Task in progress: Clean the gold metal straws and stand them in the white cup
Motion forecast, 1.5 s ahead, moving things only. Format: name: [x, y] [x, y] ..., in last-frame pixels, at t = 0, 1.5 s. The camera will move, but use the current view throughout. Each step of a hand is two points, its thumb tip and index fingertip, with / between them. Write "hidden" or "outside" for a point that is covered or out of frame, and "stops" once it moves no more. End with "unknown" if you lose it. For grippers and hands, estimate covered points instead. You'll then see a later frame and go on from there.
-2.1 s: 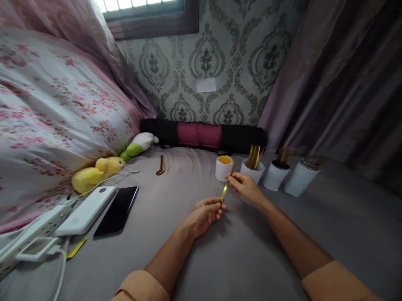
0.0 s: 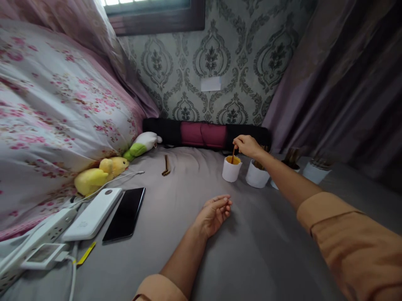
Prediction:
right hand: [235, 140]/[233, 144] [225, 182]/[221, 186]

